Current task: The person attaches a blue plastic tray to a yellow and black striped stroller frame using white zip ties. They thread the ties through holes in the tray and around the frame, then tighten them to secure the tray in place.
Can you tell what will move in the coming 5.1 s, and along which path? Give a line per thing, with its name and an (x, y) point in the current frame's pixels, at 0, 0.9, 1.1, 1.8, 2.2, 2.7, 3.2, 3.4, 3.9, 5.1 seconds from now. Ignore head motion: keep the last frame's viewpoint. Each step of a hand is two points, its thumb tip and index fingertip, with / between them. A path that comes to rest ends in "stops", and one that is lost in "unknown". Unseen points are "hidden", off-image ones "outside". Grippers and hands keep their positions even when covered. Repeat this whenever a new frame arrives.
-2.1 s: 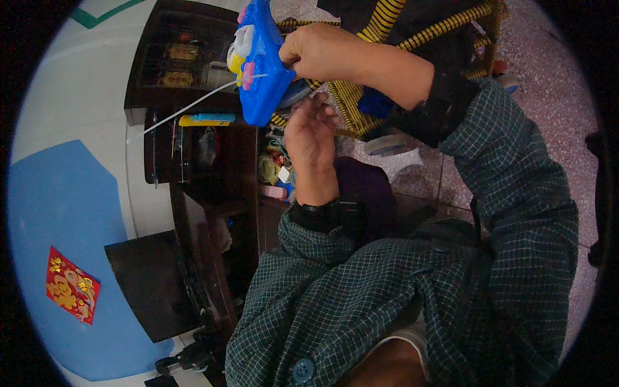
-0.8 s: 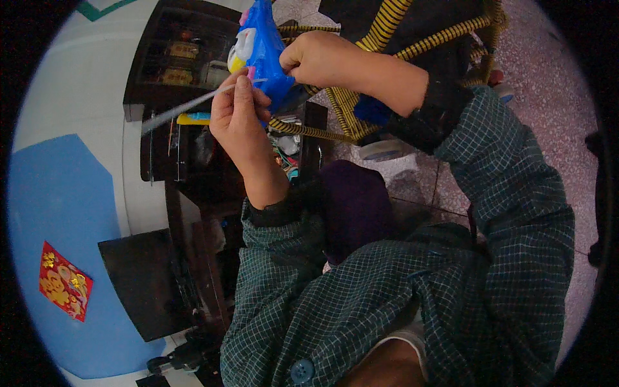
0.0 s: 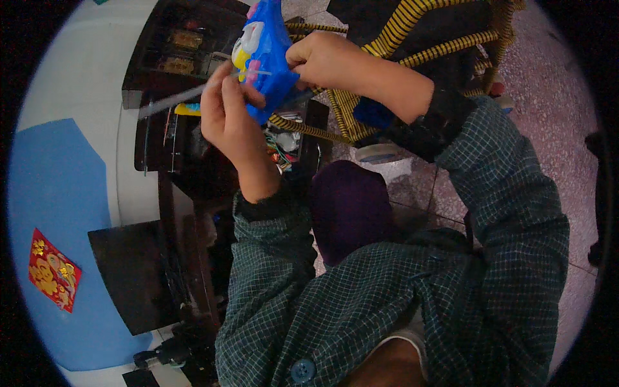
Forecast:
white zip tie: (201, 90) (259, 45) (258, 45) (266, 48) (257, 41) (261, 39) (250, 57) (284, 21) (259, 15) (258, 21)
blue plastic toy tray: (265, 53) (260, 72) (265, 76) (262, 80) (259, 79) (257, 79) (246, 90) (250, 86) (254, 85) (262, 85)
left hand: (233, 81)/(233, 68) (322, 94)/(327, 81) (322, 96)/(327, 83) (314, 91)/(316, 82) (308, 91)/(308, 85) (306, 92)/(305, 88) unknown
right hand: (301, 71)/(295, 73) (305, 72)/(304, 74) (307, 72)/(305, 75) (303, 73)/(300, 76) (311, 74)/(308, 73) (287, 46)/(282, 44) (264, 78)/(264, 66) (267, 75)/(270, 69) (271, 76)/(278, 69) (281, 78)/(286, 72)

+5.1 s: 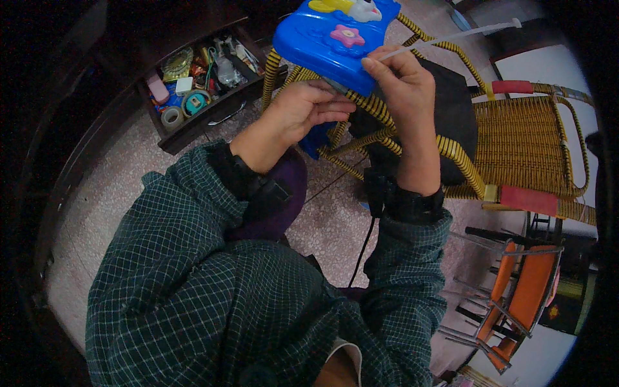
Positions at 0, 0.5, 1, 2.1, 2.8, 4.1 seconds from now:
white zip tie: (430, 42) (436, 49) (429, 56) (494, 97) (340, 123) (329, 107)
blue plastic toy tray: (336, 36) (335, 36) (334, 40) (335, 38) (351, 31) (345, 31)
left hand: (333, 92)/(343, 89) (333, 90)/(343, 87) (335, 87)/(347, 87) (332, 86)/(334, 97) (315, 71)/(324, 58) (307, 66)/(315, 58)
right hand: (366, 63)/(371, 64) (363, 62)/(371, 65) (360, 67)/(366, 69) (450, 74)/(450, 75) (339, 109)/(332, 104) (328, 97)/(325, 91)

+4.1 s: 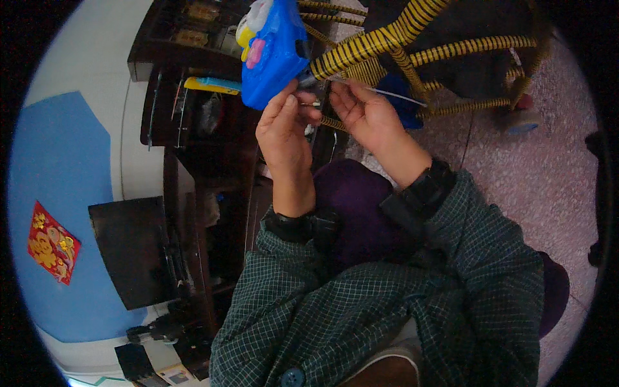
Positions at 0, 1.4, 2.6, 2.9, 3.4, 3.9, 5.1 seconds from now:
white zip tie: (368, 88) (340, 89) (370, 127) (371, 136) (374, 139) (373, 135) hidden
blue plastic toy tray: (275, 48) (278, 44) (280, 41) (281, 43) (282, 44) (282, 43) (288, 32)
left hand: (292, 98)/(295, 83) (305, 94)/(304, 80) (299, 103)/(293, 81) (301, 102)/(295, 80) (301, 102)/(296, 80) (301, 101)/(295, 78) (300, 94)/(277, 73)
right hand: (356, 82)/(349, 82) (328, 88)/(322, 89) (344, 71)/(350, 94) (339, 77)/(336, 92) (348, 84)/(322, 86) (348, 82)/(326, 87) (325, 92)/(319, 93)

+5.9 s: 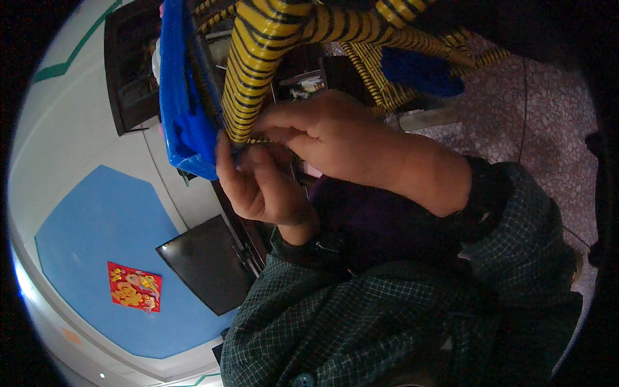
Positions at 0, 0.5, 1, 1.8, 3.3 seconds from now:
blue plastic toy tray: (187, 89) (187, 92) (200, 105) (239, 116) (243, 130)
left hand: (251, 151)/(213, 134) (253, 154)/(216, 134) (285, 155)/(223, 128) (268, 165)/(274, 139) (266, 176)/(271, 156)
right hand: (269, 138)/(268, 135) (264, 133)/(257, 126) (296, 134)/(292, 128) (360, 168)/(356, 164) (360, 191)/(357, 180)

